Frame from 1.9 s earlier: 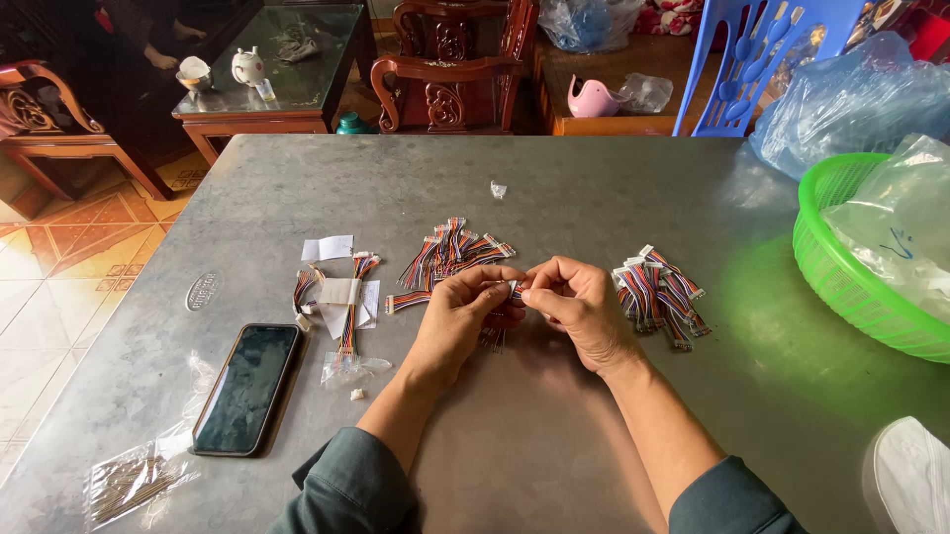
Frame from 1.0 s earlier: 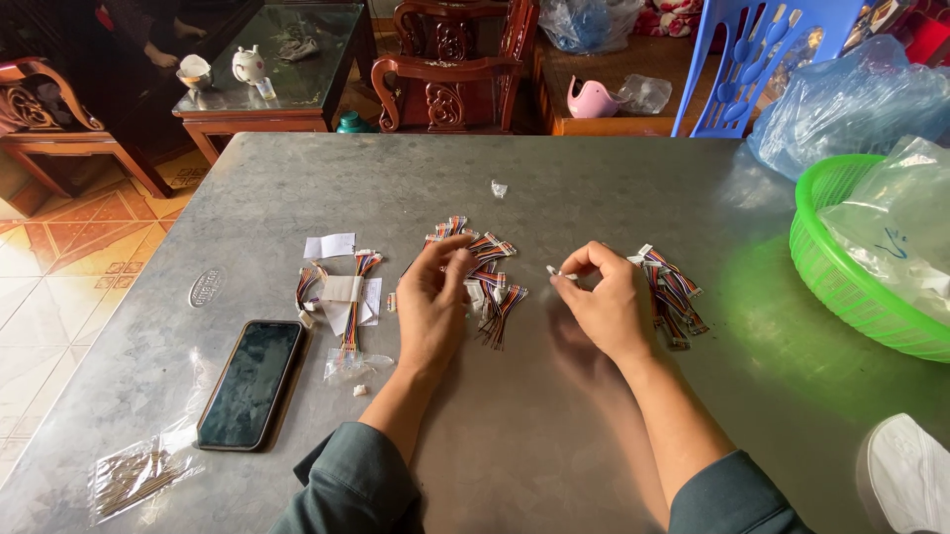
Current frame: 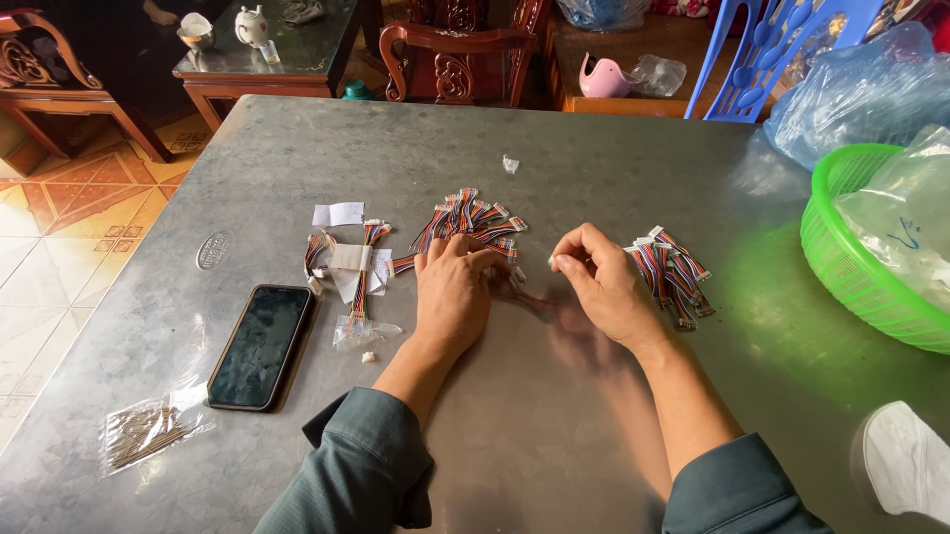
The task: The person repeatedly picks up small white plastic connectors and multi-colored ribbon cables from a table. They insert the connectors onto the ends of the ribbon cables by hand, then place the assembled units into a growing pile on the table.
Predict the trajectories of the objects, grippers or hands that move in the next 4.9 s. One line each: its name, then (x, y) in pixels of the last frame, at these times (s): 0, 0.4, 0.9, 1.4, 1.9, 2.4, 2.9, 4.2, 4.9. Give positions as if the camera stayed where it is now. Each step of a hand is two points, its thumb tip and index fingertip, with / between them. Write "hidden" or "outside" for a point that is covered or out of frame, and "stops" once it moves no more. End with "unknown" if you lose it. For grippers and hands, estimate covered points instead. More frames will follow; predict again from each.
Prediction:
multi-colored ribbon cable: (570, 266) (596, 267) hidden hidden hidden hidden hidden hidden hidden
multi-colored ribbon cable: hidden (509, 301) (554, 268) (538, 235) (545, 235) (554, 246) stops
left hand: (484, 273)/(505, 276) (488, 271)/(501, 276) (480, 266)/(493, 279) (552, 278)/(541, 260) (536, 264)/(539, 262) (537, 281)/(545, 286) (537, 285)/(543, 288) (530, 253)/(527, 251) (516, 248)/(519, 235)
right hand: (558, 259)/(554, 256) (527, 313)/(532, 299) (562, 263)/(560, 269) (538, 243)/(541, 247) (527, 252)/(527, 254) (532, 261)/(542, 261) (545, 238)/(552, 241) (539, 259)/(546, 256) (532, 262)/(540, 259)

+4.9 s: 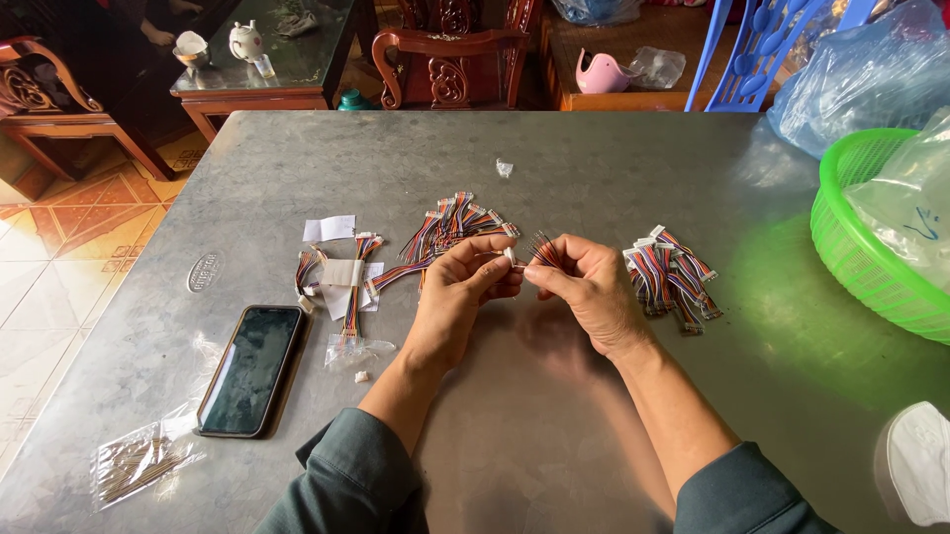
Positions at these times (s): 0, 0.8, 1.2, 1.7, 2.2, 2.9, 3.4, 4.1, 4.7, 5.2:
small white plastic connector: (509, 255) (512, 259) (517, 264) stops
left hand: (507, 258)/(511, 243) (511, 261)/(514, 249) (511, 262)/(519, 252) (520, 264)/(524, 260) (517, 269)/(524, 247) (514, 271)/(523, 249) (514, 260)/(520, 254) (514, 275)/(526, 246) (522, 263)/(527, 256) (520, 272)/(527, 254)

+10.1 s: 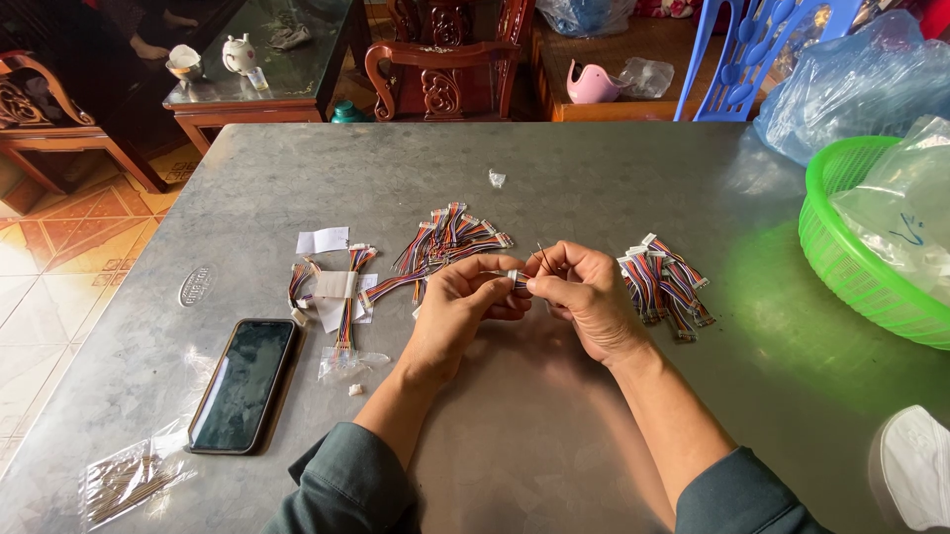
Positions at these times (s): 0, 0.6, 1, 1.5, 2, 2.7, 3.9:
multi-colored ribbon cable: (534, 277) (532, 279) (531, 278) (531, 280) (528, 282) (530, 283) (575, 290)
small white plastic connector: (512, 276) (514, 278) (514, 278) (515, 277) (515, 278) (515, 277) (555, 300)
left hand: (511, 279)/(518, 267) (508, 283)/(521, 262) (509, 282)/(522, 262) (509, 283)/(521, 262) (510, 282)/(522, 259) (511, 286)/(521, 263) (479, 291)/(454, 239)
right hand: (527, 285)/(540, 283) (521, 288)/(535, 287) (526, 280)/(539, 280) (532, 291)/(547, 289) (527, 292)/(541, 291) (531, 287)/(546, 288) (587, 273)/(597, 273)

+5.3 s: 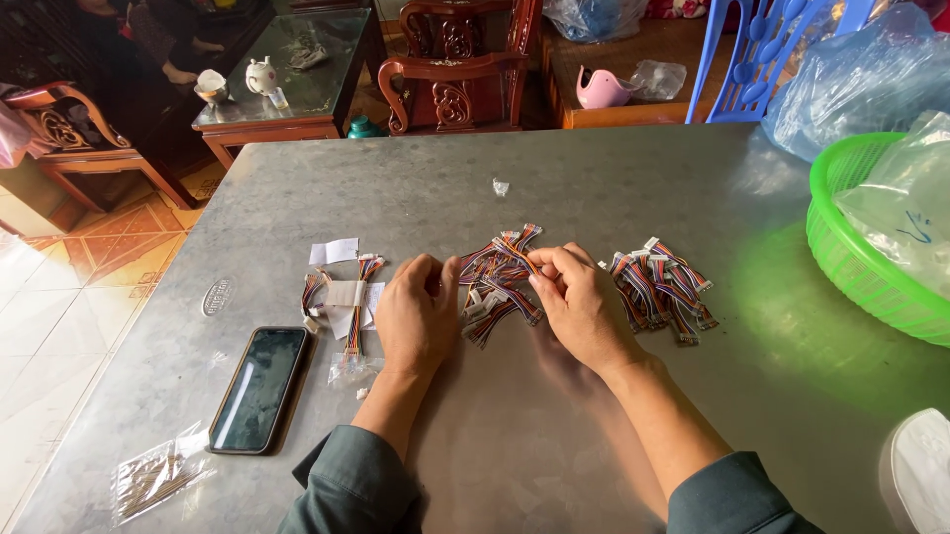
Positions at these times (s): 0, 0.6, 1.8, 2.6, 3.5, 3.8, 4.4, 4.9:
multi-colored ribbon cable: (517, 257) (517, 277) (513, 269) (546, 266) (553, 269) (550, 278) (544, 268) (530, 278)
small white plastic connector: hidden hidden hidden hidden hidden hidden (477, 299) (506, 286)
left hand: (454, 262)/(443, 287) (480, 263)/(487, 313) (510, 295)/(502, 264) (489, 306)/(482, 295) (493, 310)/(489, 304) (494, 312)/(491, 306) (493, 299)/(489, 294) (511, 292)/(507, 280)
right hand: (536, 277)/(532, 262) (522, 294)/(522, 284) (508, 282)/(512, 286) (538, 267)/(539, 268) (529, 278)/(532, 274) (524, 273)/(533, 274) (527, 280)/(531, 277) (518, 289)/(524, 283)

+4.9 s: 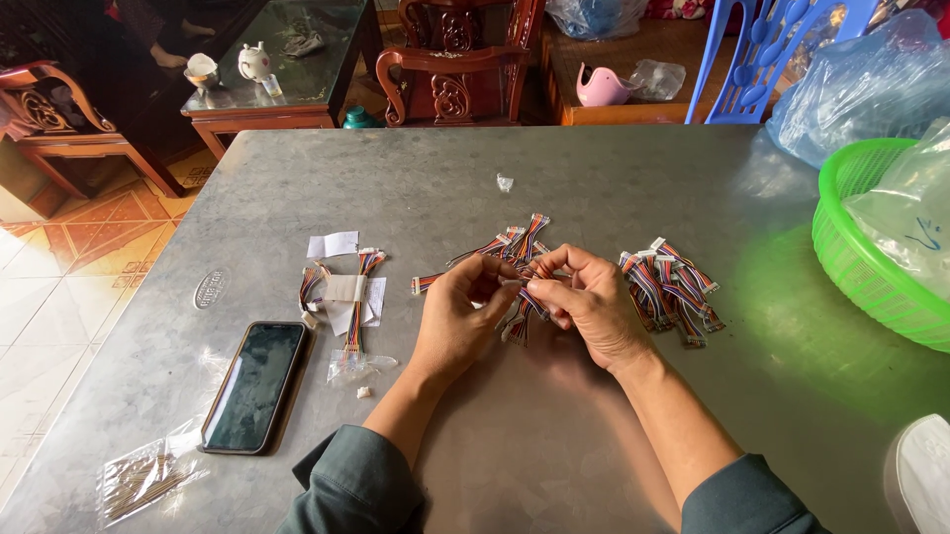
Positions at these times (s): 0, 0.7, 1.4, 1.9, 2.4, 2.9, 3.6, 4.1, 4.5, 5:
small white plastic connector: (515, 283) (499, 268) (508, 270) (516, 280) stops
left hand: (520, 290)/(517, 277) (505, 272)/(506, 261) (513, 271)/(518, 258) (514, 283)/(519, 264) (516, 275)/(520, 266) (526, 289)/(525, 263) (514, 290)/(518, 263) (521, 277)/(524, 268) (523, 280)/(526, 276) (522, 288)/(527, 260)

